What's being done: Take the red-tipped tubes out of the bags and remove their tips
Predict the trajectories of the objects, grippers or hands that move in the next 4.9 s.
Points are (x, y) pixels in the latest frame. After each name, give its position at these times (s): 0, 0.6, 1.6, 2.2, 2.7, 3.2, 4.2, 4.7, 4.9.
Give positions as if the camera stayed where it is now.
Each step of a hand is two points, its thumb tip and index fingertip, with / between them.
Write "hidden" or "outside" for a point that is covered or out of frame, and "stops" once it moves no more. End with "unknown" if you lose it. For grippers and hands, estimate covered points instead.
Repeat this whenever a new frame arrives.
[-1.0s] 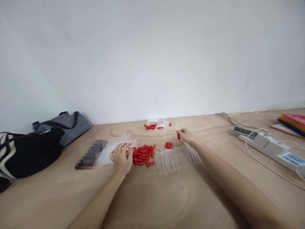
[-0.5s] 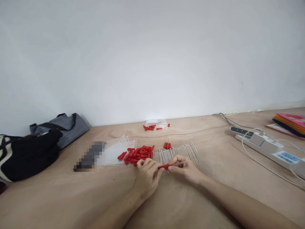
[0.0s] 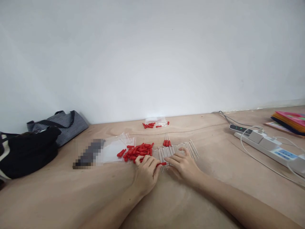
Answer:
clear tube with red tip: (163, 164) (163, 164) (156, 160) (158, 164) (196, 143) (191, 145) stops
clear tube with red tip: (164, 142) (164, 142) (164, 142) (164, 142) (164, 142) (164, 142) (164, 142) (161, 142) (157, 140)
left hand: (160, 164)/(161, 166) (160, 164)/(161, 167) (155, 161)/(155, 161) (159, 164)/(157, 163) (156, 162)/(155, 157) (154, 162)/(155, 157) (154, 162)/(154, 159) stops
right hand: (171, 163)/(166, 165) (166, 165)/(165, 163) (180, 151)/(177, 154) (164, 166)/(159, 163) (198, 144)/(197, 145) (191, 144)/(192, 147) (180, 138)/(175, 137) (171, 141)/(170, 140) (173, 138)/(172, 139)

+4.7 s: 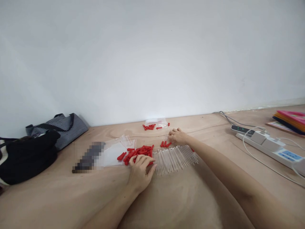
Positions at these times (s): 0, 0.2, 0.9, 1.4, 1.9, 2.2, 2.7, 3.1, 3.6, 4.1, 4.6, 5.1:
clear tube with red tip: (162, 144) (158, 142) (149, 135) hidden hidden hidden hidden hidden hidden hidden hidden hidden
clear tube with red tip: (169, 144) (170, 143) (168, 168) (169, 170) (169, 171) hidden hidden hidden hidden hidden hidden hidden
red rubber tip: hidden hidden hidden hidden hidden hidden (121, 156) (119, 155) (135, 163) (149, 162) (151, 163) (163, 170)
left hand: (154, 164)/(155, 164) (154, 164)/(155, 163) (165, 169)/(167, 165) (166, 170)/(167, 171) (164, 169)/(166, 170) (142, 153)/(143, 151) (129, 151)/(125, 153) (125, 149)/(124, 152) (142, 157)/(141, 160) (148, 165)/(149, 168) (154, 166)/(154, 156) (163, 170)/(165, 170)
right hand: (172, 142)/(171, 141) (174, 140)/(173, 140) (174, 167)/(170, 166) (171, 169)/(175, 172) (169, 169)/(179, 172) (186, 152)/(179, 146) (186, 150)/(182, 150) (183, 148)/(181, 149) (165, 132)/(162, 131) (153, 131)/(154, 131) (171, 152)/(169, 155) (170, 169)/(172, 171)

